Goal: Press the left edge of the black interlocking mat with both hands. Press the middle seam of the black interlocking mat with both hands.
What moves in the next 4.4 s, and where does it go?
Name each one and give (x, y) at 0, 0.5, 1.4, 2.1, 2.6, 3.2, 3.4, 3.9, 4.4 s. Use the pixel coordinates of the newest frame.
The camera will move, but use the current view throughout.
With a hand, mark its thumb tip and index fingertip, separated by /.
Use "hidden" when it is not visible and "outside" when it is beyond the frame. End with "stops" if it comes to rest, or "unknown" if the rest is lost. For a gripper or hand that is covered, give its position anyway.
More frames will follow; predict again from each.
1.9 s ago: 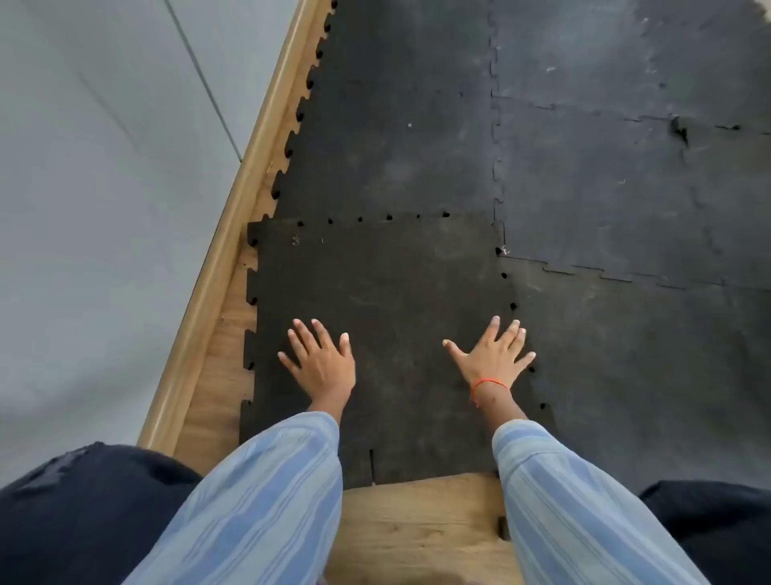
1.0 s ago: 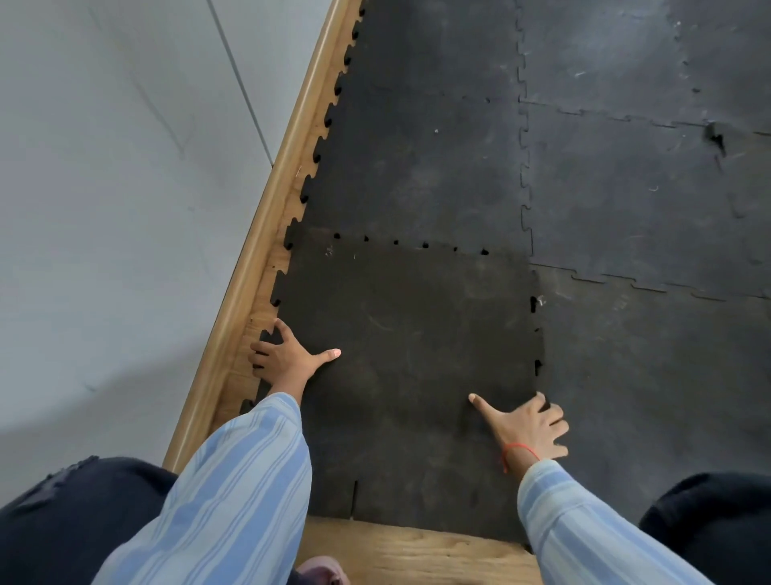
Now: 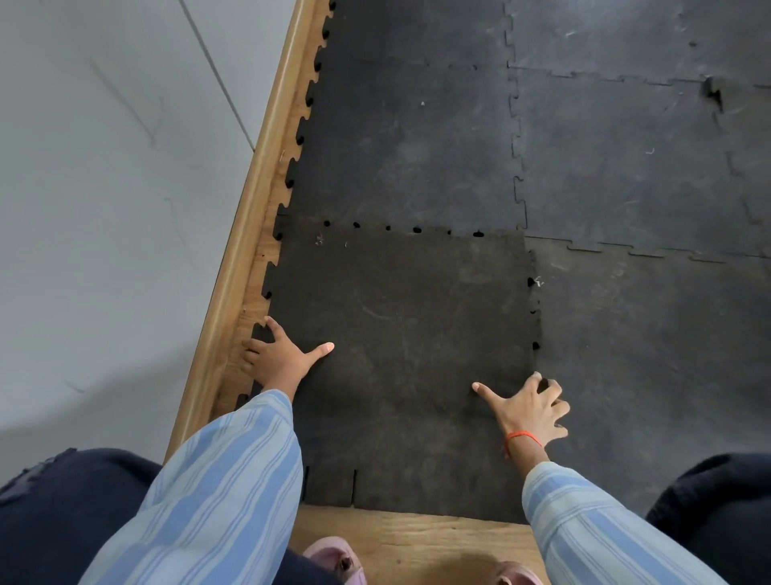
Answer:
left hand: (331, 343)/(266, 316) (328, 345)/(263, 318) (417, 361)/(402, 287) (414, 360)/(402, 286) (415, 360)/(402, 287) (414, 305)/(398, 247) (407, 300)/(391, 224) (407, 301)/(384, 222) (406, 297)/(372, 222)
right hand: (475, 382)/(536, 376) (478, 381)/(536, 375) (460, 358)/(523, 320) (486, 354)/(542, 335) (478, 364)/(535, 323) (466, 255)/(492, 236) (466, 252)/(494, 226) (463, 261)/(491, 237) (454, 260)/(471, 233)

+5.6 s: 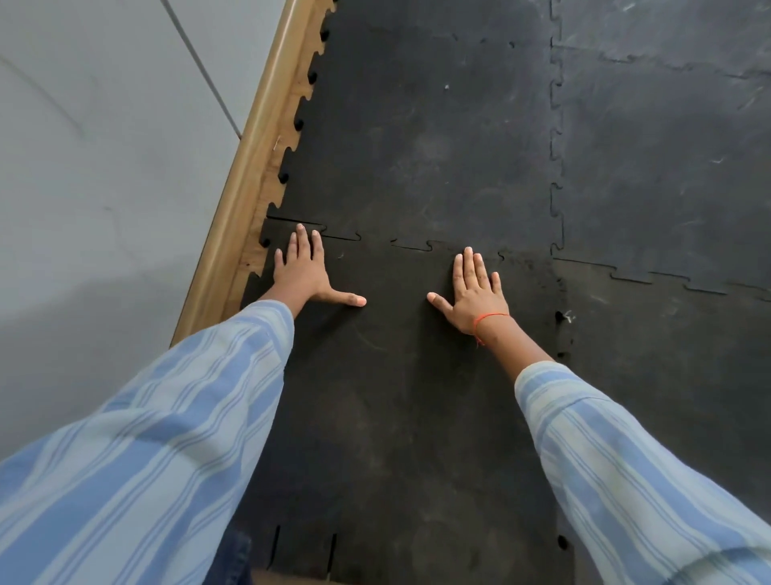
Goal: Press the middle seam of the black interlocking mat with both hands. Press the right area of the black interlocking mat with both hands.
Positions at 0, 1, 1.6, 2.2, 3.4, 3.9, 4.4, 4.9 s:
left hand: (364, 301)/(311, 230) (468, 368)/(448, 277) (454, 400)/(454, 301) (453, 400)/(450, 305) (454, 418)/(461, 339) (455, 418)/(463, 341) (466, 432)/(482, 353) (466, 431)/(482, 353)
right hand: (431, 293)/(460, 257) (481, 327)/(544, 290) (501, 371)/(553, 359) (499, 398)/(555, 384) (475, 470)/(557, 457) (478, 476)/(555, 458) (468, 539)/(549, 545) (493, 463)/(562, 463)

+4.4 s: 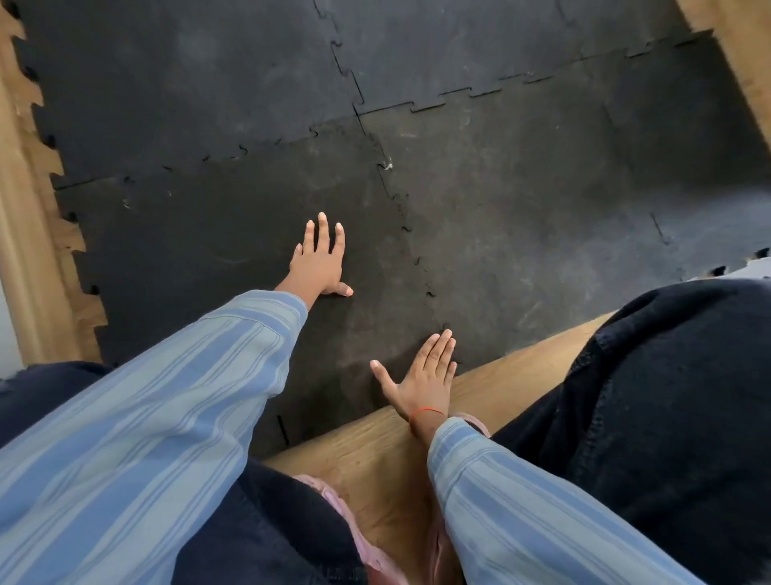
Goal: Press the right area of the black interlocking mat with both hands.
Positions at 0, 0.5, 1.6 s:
left hand: (351, 291)/(336, 224) (350, 290)/(335, 224) (315, 288)/(247, 220)
right hand: (377, 359)/(437, 333) (374, 299)/(427, 275) (339, 201)/(372, 159)

